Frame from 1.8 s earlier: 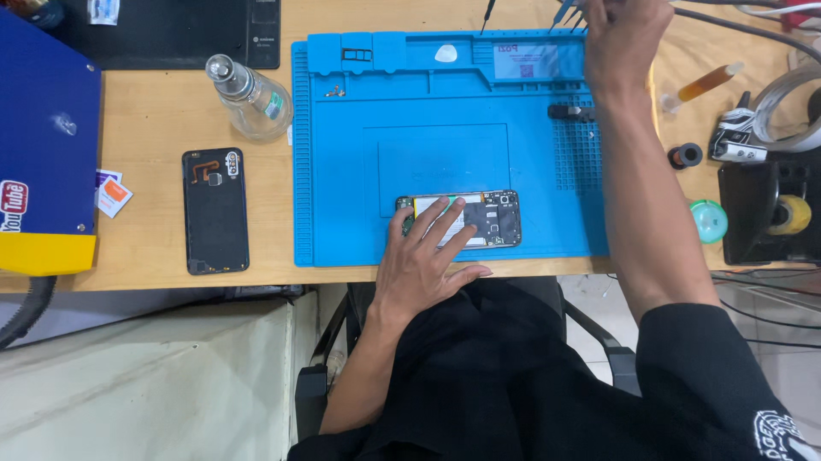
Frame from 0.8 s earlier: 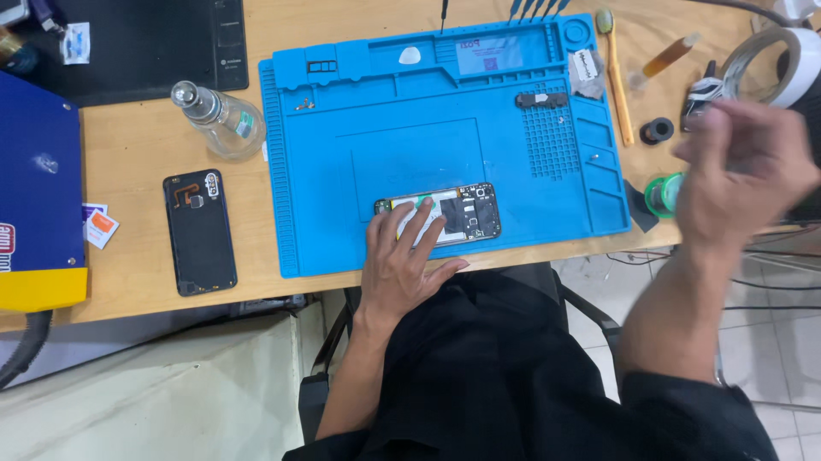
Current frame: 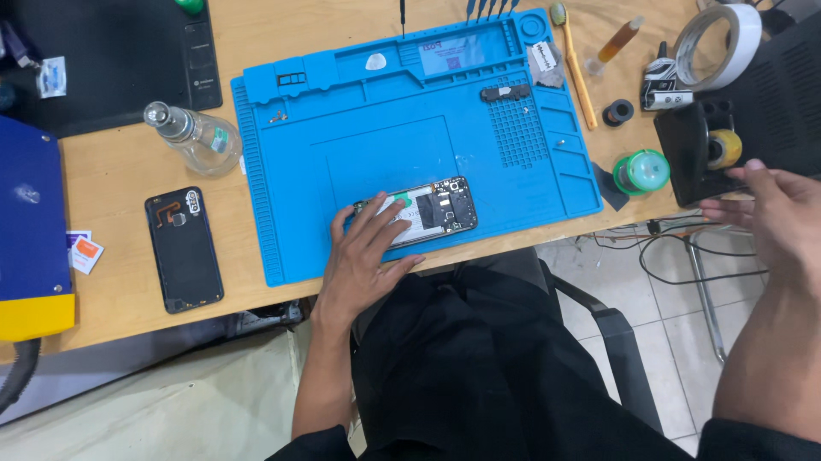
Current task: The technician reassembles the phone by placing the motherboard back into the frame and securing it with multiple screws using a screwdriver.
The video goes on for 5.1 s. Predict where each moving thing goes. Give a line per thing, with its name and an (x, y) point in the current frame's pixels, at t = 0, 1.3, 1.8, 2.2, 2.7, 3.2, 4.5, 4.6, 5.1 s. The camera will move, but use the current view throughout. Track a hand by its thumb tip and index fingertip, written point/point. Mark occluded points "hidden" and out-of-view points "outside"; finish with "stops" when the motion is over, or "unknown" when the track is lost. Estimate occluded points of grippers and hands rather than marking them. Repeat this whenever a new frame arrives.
opened phone with exposed battery: (414, 214) (414, 214) (414, 214) (412, 217) (410, 218) (398, 221) (407, 218) stops
left hand: (423, 259)/(410, 229) (417, 250)/(401, 226) (419, 255)/(399, 216) (422, 257)/(403, 214) (407, 261)/(390, 215) (406, 259)/(385, 226) (421, 262)/(400, 230) (420, 261)/(399, 235) (412, 262)/(385, 234)
right hand: (752, 162)/(733, 180) (738, 188)/(730, 210) (651, 232)/(648, 238) (429, 211)/(448, 178) (404, 201)/(430, 177) (399, 205)/(415, 188) (411, 229)/(427, 208) (430, 223)/(447, 206) (453, 240)/(473, 202)

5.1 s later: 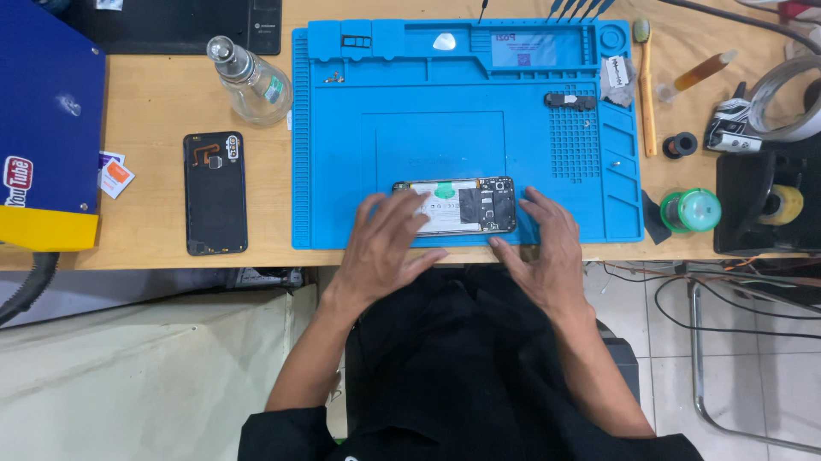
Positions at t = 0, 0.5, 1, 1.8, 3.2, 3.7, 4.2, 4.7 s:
small black speaker cover: (570, 101) (570, 101) (570, 101) (570, 101) (534, 199) (509, 212) stops
left hand: (448, 250)/(428, 217) (432, 253)/(406, 194) (481, 290)/(432, 258) (483, 273)/(451, 236) (456, 240)/(444, 188) (455, 246)/(427, 175) (451, 244)/(414, 170) (451, 242)/(417, 171)
right hand: (492, 237)/(522, 203) (496, 220)/(524, 198) (442, 269)/(484, 207) (484, 247)/(476, 171) (538, 189)/(547, 164) (512, 207)/(516, 185) stops

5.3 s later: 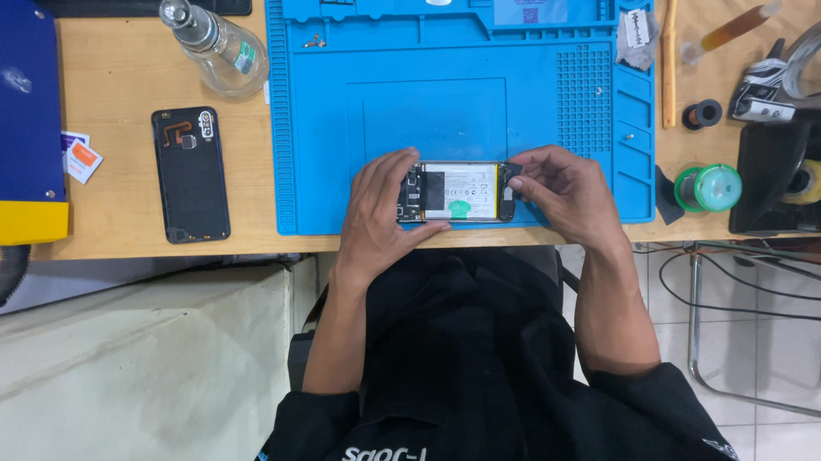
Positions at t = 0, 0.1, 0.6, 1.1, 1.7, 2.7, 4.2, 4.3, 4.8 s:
left hand: (451, 226)/(419, 155) (450, 225)/(421, 157) (511, 246)/(515, 216) (512, 246)/(516, 213) (512, 245)/(511, 206) (509, 243)/(507, 190) (508, 231)/(511, 198) (508, 229)/(512, 195) (505, 230)/(507, 200)
right hand: (511, 184)/(514, 161) (511, 184)/(515, 161) (503, 180)/(507, 160) (511, 161)/(511, 150) (513, 169)/(518, 158) (510, 204)/(531, 208) outside outside outside

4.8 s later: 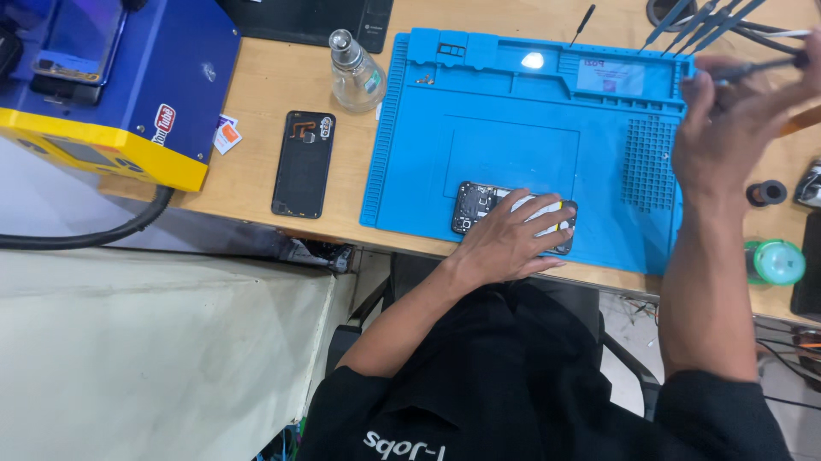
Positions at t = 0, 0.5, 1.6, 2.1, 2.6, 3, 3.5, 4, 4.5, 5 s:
silver precision screwdriver: (747, 70) (800, 243) (652, 236) (620, 234) (622, 236) (622, 238) (664, 238) (645, 227) (645, 224) (653, 224)
left hand: (561, 262)/(568, 234) (568, 267)/(573, 239) (560, 241)/(559, 205) (569, 224)/(567, 207) (564, 216)/(564, 212) (563, 217)/(561, 211) (564, 221)/(561, 217) (553, 169)/(549, 167) (552, 168)/(548, 164) (547, 162)/(555, 151)
right hand: (719, 73)/(791, 52) (802, 241)/(818, 287) (655, 237)/(699, 252) (621, 236)/(665, 244) (626, 237)/(669, 247) (623, 237)/(667, 247) (655, 233)/(731, 235) (633, 226)/(693, 216) (631, 222)/(683, 212) (643, 220)/(702, 212)

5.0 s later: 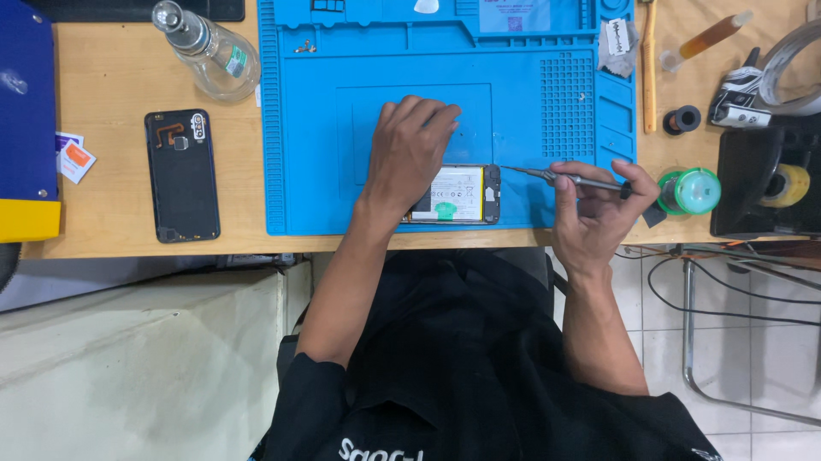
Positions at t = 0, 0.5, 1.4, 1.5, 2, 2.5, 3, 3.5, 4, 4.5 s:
silver precision screwdriver: (570, 179) (570, 181) (555, 173) (548, 165) (553, 155) (573, 182) (570, 200) (567, 210) (556, 217) (557, 219)
left hand: (453, 126)/(460, 112) (486, 205)/(486, 180) (500, 239)/(495, 205) (500, 237)/(494, 205) (499, 240)/(494, 205) (491, 256)/(495, 216) (488, 261)/(498, 221) (488, 238)/(483, 195) (489, 221)/(483, 211) (486, 220)/(482, 215)
right hand: (560, 176)/(615, 160) (566, 174)/(621, 160) (541, 171)/(580, 154) (535, 166)/(562, 146) (539, 161)/(567, 133) (563, 188)/(613, 176) (557, 205)/(618, 185) (554, 214)/(612, 198) (547, 221)/(602, 209) (546, 222)/(601, 210)

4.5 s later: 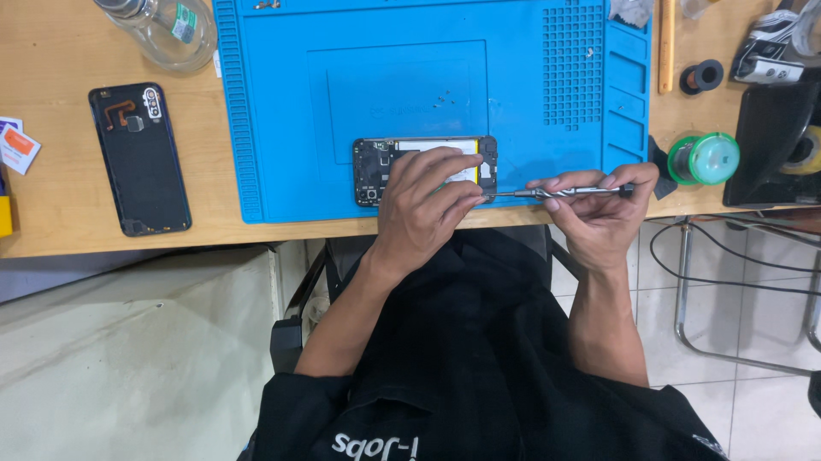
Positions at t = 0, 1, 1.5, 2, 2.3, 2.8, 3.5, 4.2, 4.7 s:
silver precision screwdriver: (561, 192) (561, 169) (557, 166) (501, 162) (496, 164) (496, 159) (499, 157) (505, 153) (513, 146)
left hand: (483, 197)/(478, 192) (499, 217)/(488, 184) stops
right hand: (549, 196)/(610, 182) (547, 172)/(609, 157) (533, 168)/(586, 154) (506, 168)/(488, 143) (489, 172)/(476, 138) (488, 169)/(473, 139) (495, 174)/(477, 136) (492, 167)/(482, 125) (498, 166)/(485, 123)

